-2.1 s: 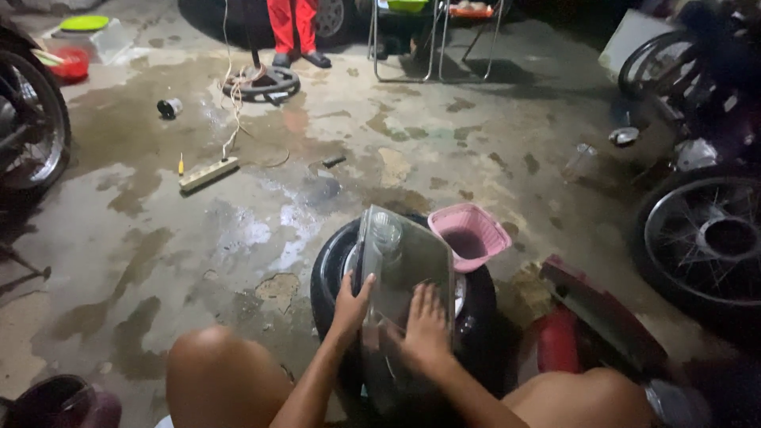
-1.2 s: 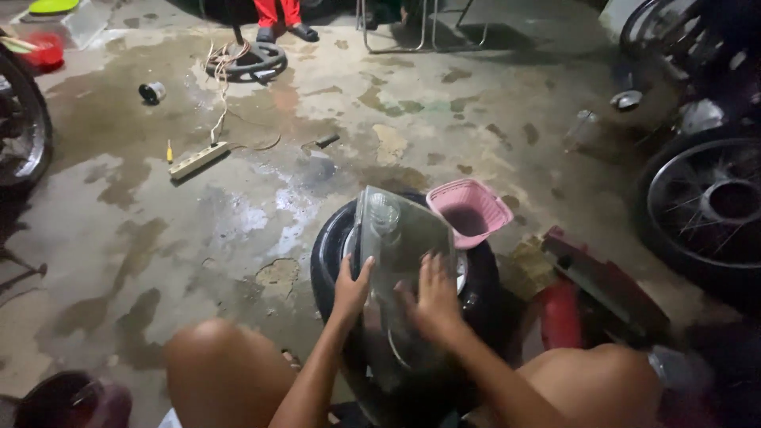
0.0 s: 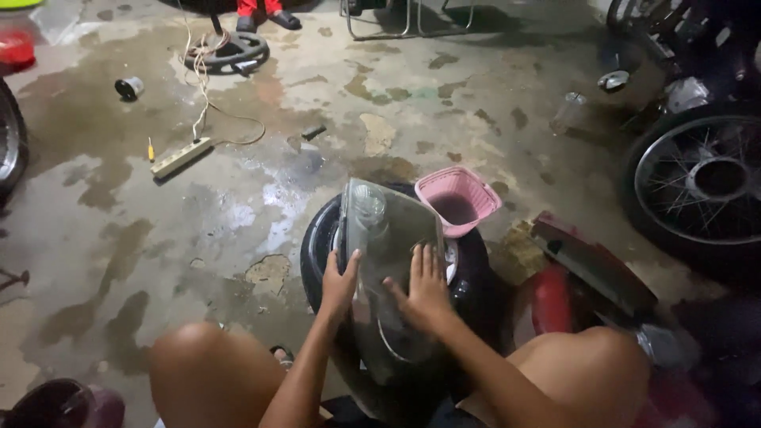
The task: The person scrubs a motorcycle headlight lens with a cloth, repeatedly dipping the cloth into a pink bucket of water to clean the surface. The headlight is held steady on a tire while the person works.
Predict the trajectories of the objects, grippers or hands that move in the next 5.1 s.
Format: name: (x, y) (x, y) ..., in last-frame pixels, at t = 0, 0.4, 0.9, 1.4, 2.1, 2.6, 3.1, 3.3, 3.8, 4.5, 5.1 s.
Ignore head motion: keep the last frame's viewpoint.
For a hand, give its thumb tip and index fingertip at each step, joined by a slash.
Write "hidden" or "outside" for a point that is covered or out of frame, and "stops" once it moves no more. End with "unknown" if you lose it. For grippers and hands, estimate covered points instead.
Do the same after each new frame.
small dark scrubbing cloth: (423, 252) (425, 246) (428, 232) (438, 223) (428, 223) (407, 225) (409, 222) (422, 211) (417, 215) (419, 216) (428, 205)
left hand: (356, 247)/(337, 246) (357, 246)/(336, 245) (357, 246)/(335, 246) (352, 245)/(336, 246) (350, 249)/(336, 250) (360, 247)/(339, 245) (370, 252)/(338, 246) (372, 251)/(338, 242) (368, 251)/(336, 245) (365, 254)/(334, 246) (361, 246)/(337, 241)
right hand: (387, 276)/(422, 244) (389, 271)/(420, 240) (394, 257)/(423, 226) (403, 238)/(436, 219) (400, 240)/(425, 222) (380, 254)/(398, 222) (391, 259)/(400, 219) (407, 238)/(414, 208) (393, 244)/(407, 211) (398, 247)/(411, 214) (408, 225)/(423, 201)

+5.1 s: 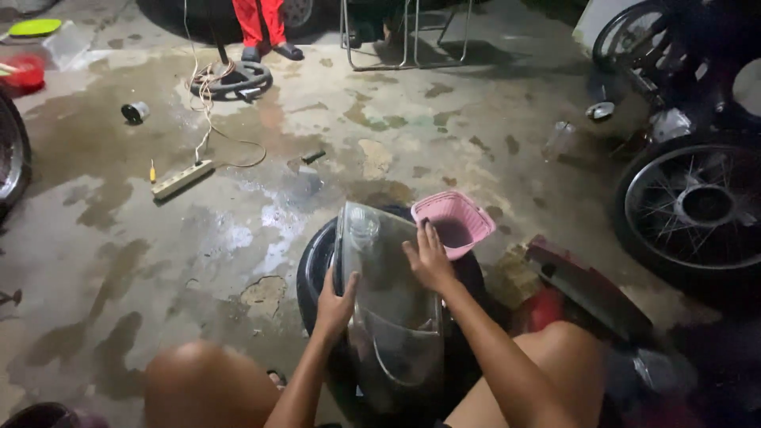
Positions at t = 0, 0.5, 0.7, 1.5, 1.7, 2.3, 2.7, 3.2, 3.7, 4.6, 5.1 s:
small dark scrubbing cloth: (424, 226) (393, 236) (411, 228) (393, 240) (421, 222) (398, 243) (427, 225) (415, 228) (416, 233) (406, 240) (404, 239)
left hand: (358, 266)/(335, 261) (347, 263)/(333, 259) (344, 263)/(335, 262) (342, 258)/(333, 256) (343, 262)/(337, 258) (344, 265)/(341, 256) (342, 262)/(338, 258) (363, 264)/(340, 258) (372, 270)/(338, 257) stops
right hand: (404, 245)/(419, 222) (372, 269)/(383, 232) (394, 250)/(406, 225) (367, 278)/(377, 237) (407, 238)/(415, 218) (372, 270)/(386, 235) (405, 247)/(419, 222) (397, 254)/(405, 223) (390, 261)/(405, 228) (382, 274)/(393, 236) (382, 279)/(393, 237)

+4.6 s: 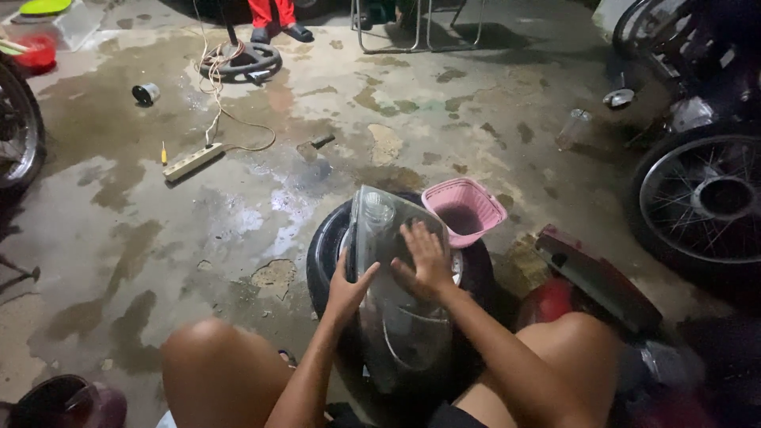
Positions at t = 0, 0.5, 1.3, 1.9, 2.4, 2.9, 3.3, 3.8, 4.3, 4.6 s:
small dark scrubbing cloth: (415, 229) (413, 229) (441, 215) (438, 214) (420, 214) (419, 216) (353, 267) (359, 260) (367, 254) (431, 199)
left hand: (380, 262)/(346, 247) (378, 261)/(344, 248) (378, 260)/(344, 246) (344, 246)/(350, 239) (323, 244)/(347, 239) (314, 246)/(344, 244) (315, 245)/(348, 247) (323, 242)/(348, 243) (327, 250)/(351, 246) (335, 243)/(363, 246)
right hand: (390, 263)/(401, 225) (390, 268)/(401, 226) (417, 239)/(437, 210) (414, 237)/(431, 212) (402, 242)/(411, 210) (405, 235)/(410, 210) (350, 320)/(339, 277) (357, 311)/(346, 268) (357, 308)/(347, 260) (411, 219)/(423, 196)

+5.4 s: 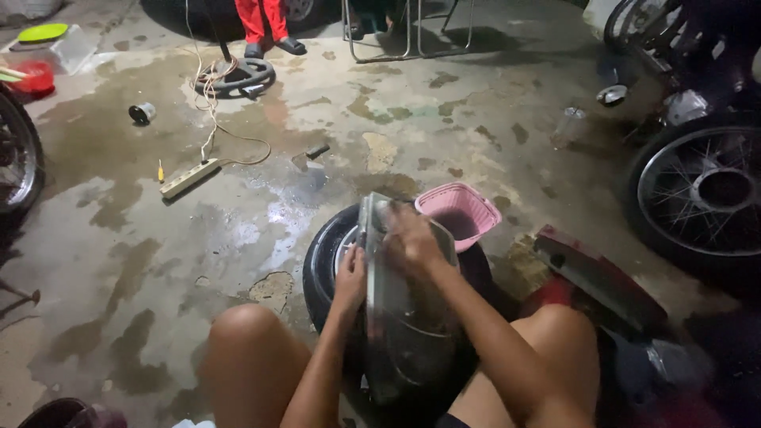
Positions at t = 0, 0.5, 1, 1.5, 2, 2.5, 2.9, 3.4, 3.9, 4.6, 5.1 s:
small dark scrubbing cloth: (396, 213) (386, 210) (406, 192) (396, 195) (385, 213) (411, 199) (379, 206) (400, 196) (384, 217) (388, 221) (415, 200)
left hand: (362, 249)/(358, 243) (379, 247)/(372, 233) (383, 253)/(376, 239) (374, 254)/(370, 241) (367, 244)/(370, 234) (375, 250)/(368, 240) (372, 250)/(368, 235) (375, 251)/(368, 240) (363, 245)/(359, 235) (340, 239)/(361, 234) (330, 240)/(359, 236)
right hand: (386, 241)/(385, 211) (371, 250)/(367, 210) (395, 221)/(396, 191) (390, 223)/(385, 195) (373, 259)/(371, 216) (392, 223)/(401, 196) (361, 248)/(361, 205) (381, 232)/(394, 194) (371, 253)/(374, 213) (377, 252)/(376, 222) (404, 223)/(407, 197)

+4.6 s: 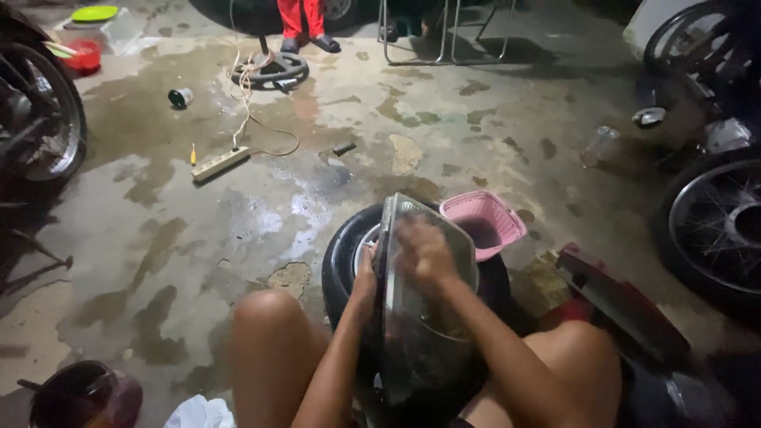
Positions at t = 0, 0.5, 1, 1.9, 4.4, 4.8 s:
small dark scrubbing cloth: (411, 225) (440, 206) (431, 225) (454, 216) (425, 245) (425, 246)
left hand: (365, 237)/(383, 235) (355, 238)/(382, 236) (352, 235)/(381, 229) (348, 234)/(376, 227) (311, 389)/(324, 373) (367, 253)/(361, 250)
right hand: (398, 254)/(399, 224) (427, 228)/(432, 203) (423, 239)/(413, 250) (436, 236)/(445, 213) (402, 282)/(406, 244) (401, 283)/(405, 244)

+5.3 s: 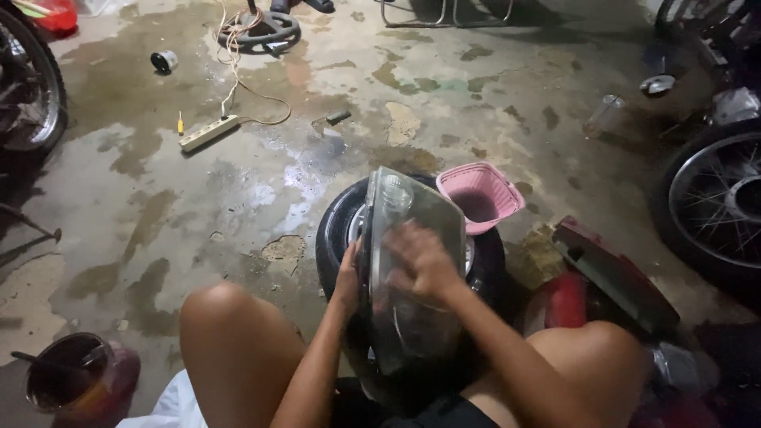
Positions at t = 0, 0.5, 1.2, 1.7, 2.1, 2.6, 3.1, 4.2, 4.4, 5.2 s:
small dark scrubbing cloth: (402, 234) (430, 207) (378, 235) (429, 219) (428, 227) (381, 269) (378, 269) (361, 272) (419, 227) (392, 225)
left hand: (355, 235)/(369, 228) (348, 236)/(371, 230) (345, 243)/(368, 235) (343, 238)/(370, 230) (338, 239)/(366, 230) (337, 240)/(365, 229) (324, 239)/(353, 231) (325, 238)/(354, 237) (330, 237)/(356, 235) (324, 244)/(362, 232)
right hand: (390, 279)/(387, 231) (406, 233)/(412, 205) (374, 274)/(369, 236) (399, 250)/(406, 217) (397, 268)/(406, 227) (377, 326)/(373, 278) (377, 314)/(370, 275) (363, 319)/(361, 276) (386, 268)/(399, 226) (368, 276)/(372, 230)

